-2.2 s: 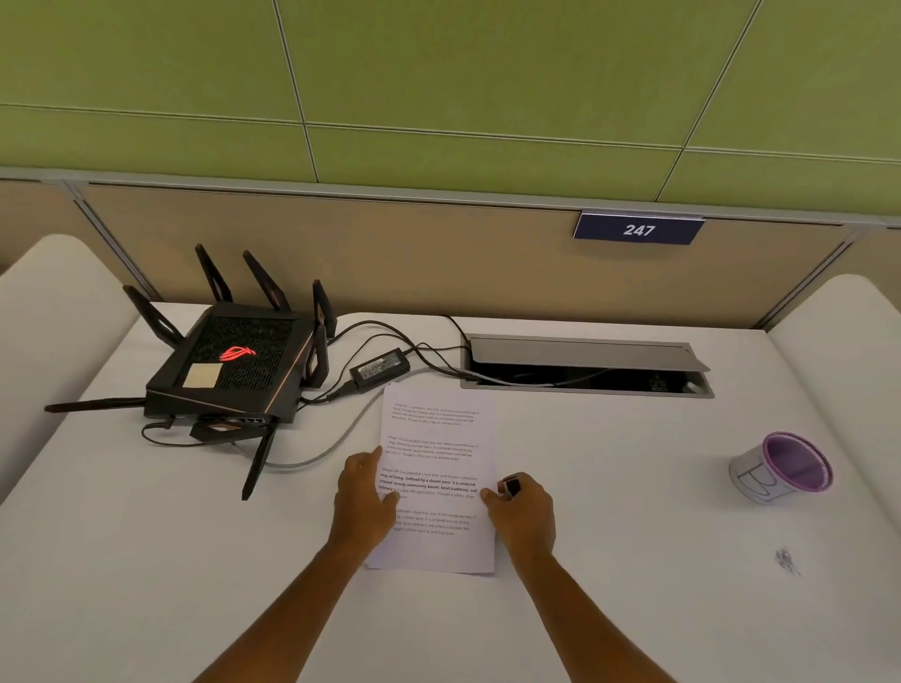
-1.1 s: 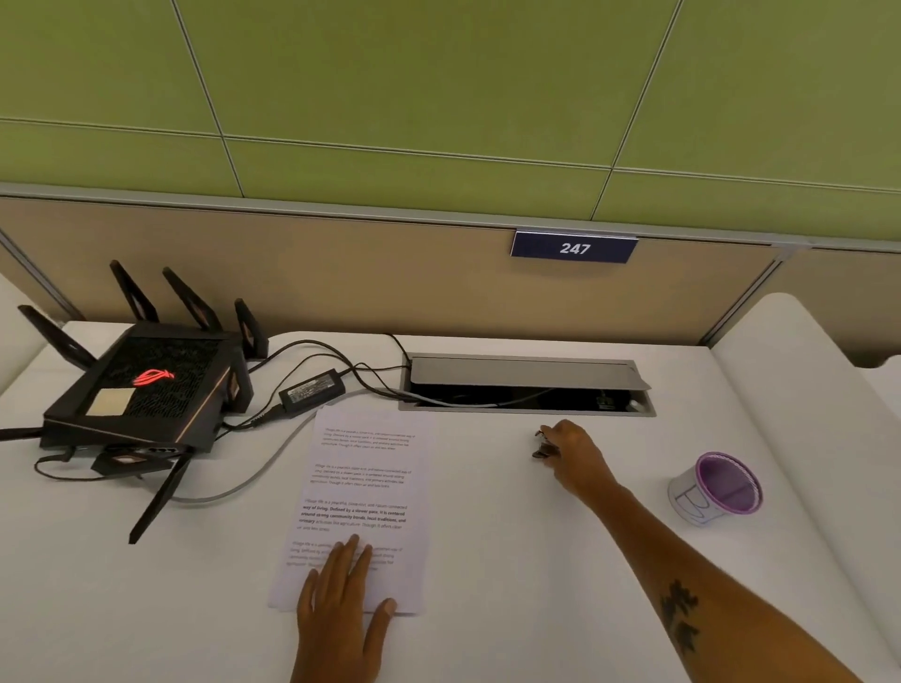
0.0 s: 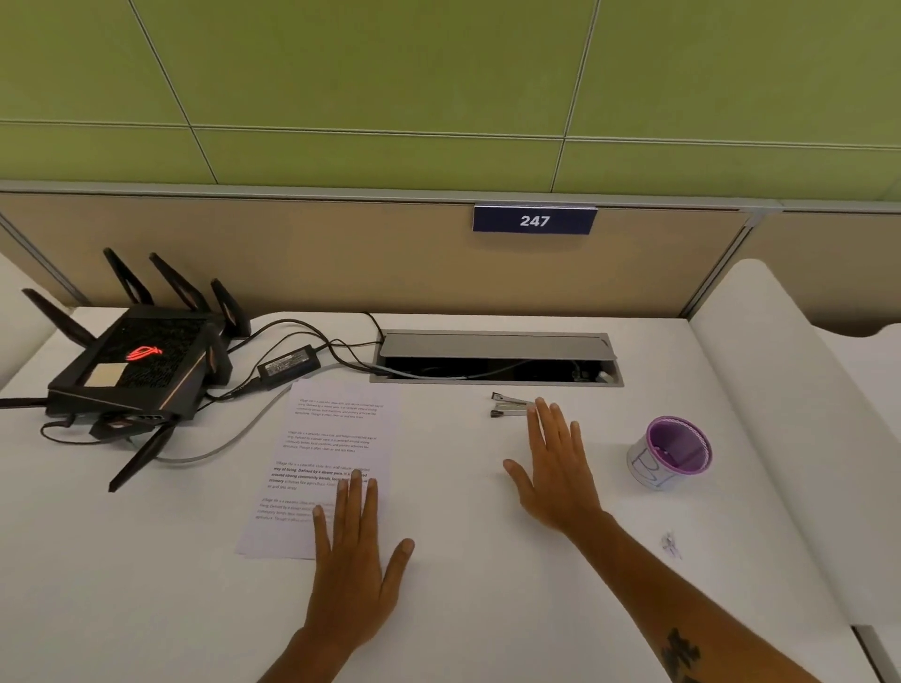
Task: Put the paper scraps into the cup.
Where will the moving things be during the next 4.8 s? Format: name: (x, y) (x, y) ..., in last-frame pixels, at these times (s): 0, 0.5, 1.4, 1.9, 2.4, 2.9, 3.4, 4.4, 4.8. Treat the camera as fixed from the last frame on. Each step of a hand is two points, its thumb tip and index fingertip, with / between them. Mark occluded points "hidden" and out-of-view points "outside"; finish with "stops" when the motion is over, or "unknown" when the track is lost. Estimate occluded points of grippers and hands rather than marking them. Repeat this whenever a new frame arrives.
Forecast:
pinch of paper scraps: (670, 544) (670, 544) (670, 544) (670, 544) (675, 542) (679, 541) (684, 539) (689, 424) hidden
left hand: (407, 538)/(373, 484) (505, 571)/(473, 505) (539, 605)/(518, 535) (538, 600)/(518, 535) stops
right hand: (509, 458)/(536, 411) (597, 536)/(622, 486) (660, 580)/(676, 522) (637, 574)/(692, 551) (661, 559)/(649, 530) (683, 566)/(663, 554) (687, 552)/(679, 539) (705, 430)/(694, 422) (715, 471)/(709, 465)

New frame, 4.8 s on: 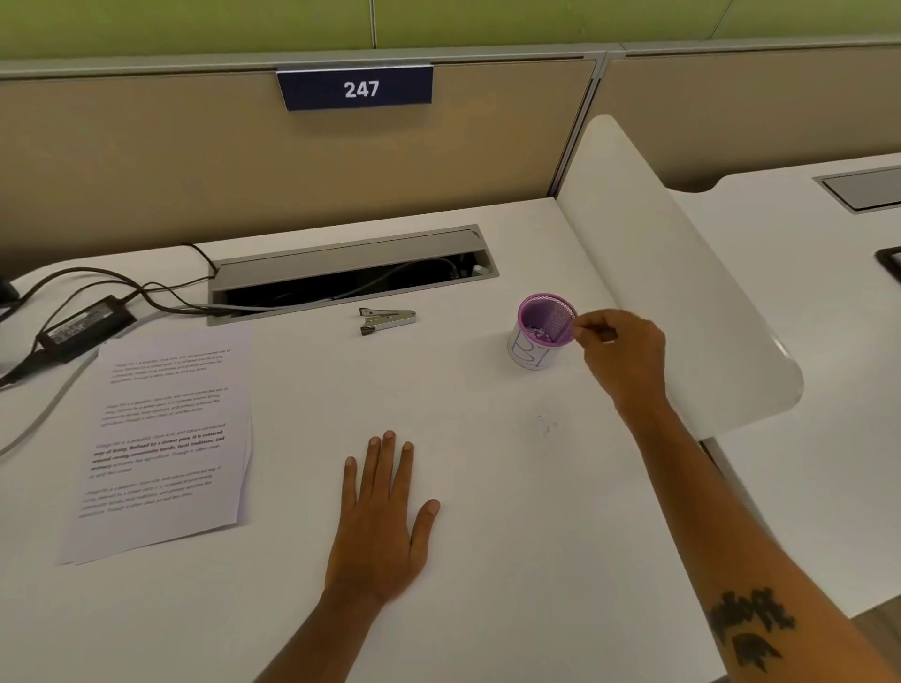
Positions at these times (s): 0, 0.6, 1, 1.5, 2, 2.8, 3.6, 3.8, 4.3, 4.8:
pinch of paper scraps: (546, 424) hidden hidden hidden hidden (532, 415) (577, 320) (563, 311) (566, 304) hidden
right hand: (581, 336)/(575, 331) (540, 451)/(551, 403) (517, 448)/(557, 410) (533, 430)/(546, 407) (534, 420)/(548, 409) (545, 419)/(541, 423) (580, 319)/(577, 335) (569, 311)/(569, 323) (579, 312)/(570, 307) (562, 415)/(556, 407)

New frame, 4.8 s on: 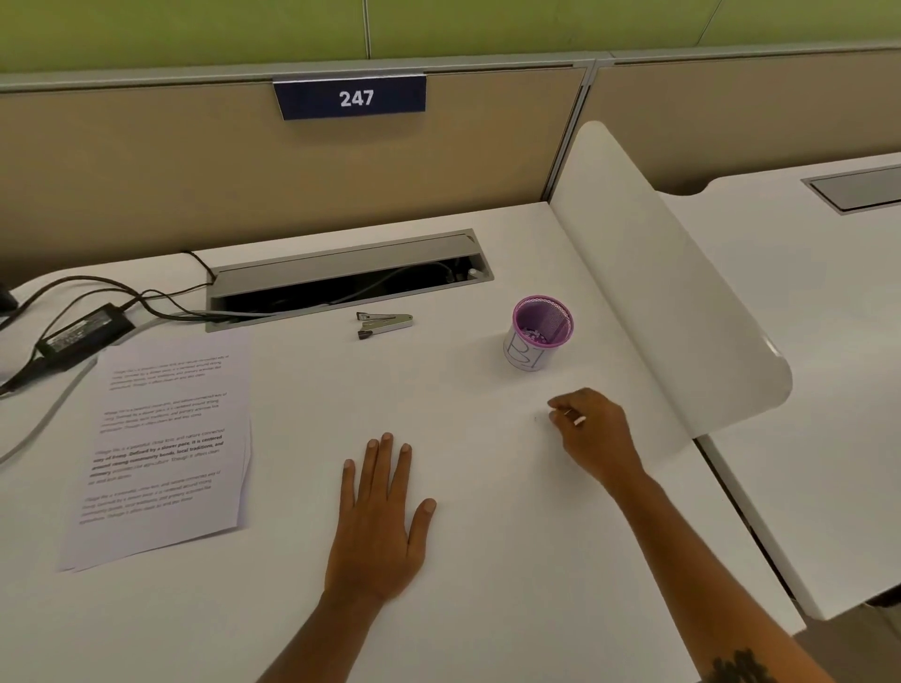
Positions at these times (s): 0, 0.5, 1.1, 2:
tiny paper scrap: (536, 418) (534, 420) (540, 375) (551, 304)
right hand: (558, 415)/(552, 407) (540, 421)/(541, 419) (559, 426)/(547, 424) (566, 309)/(554, 305)

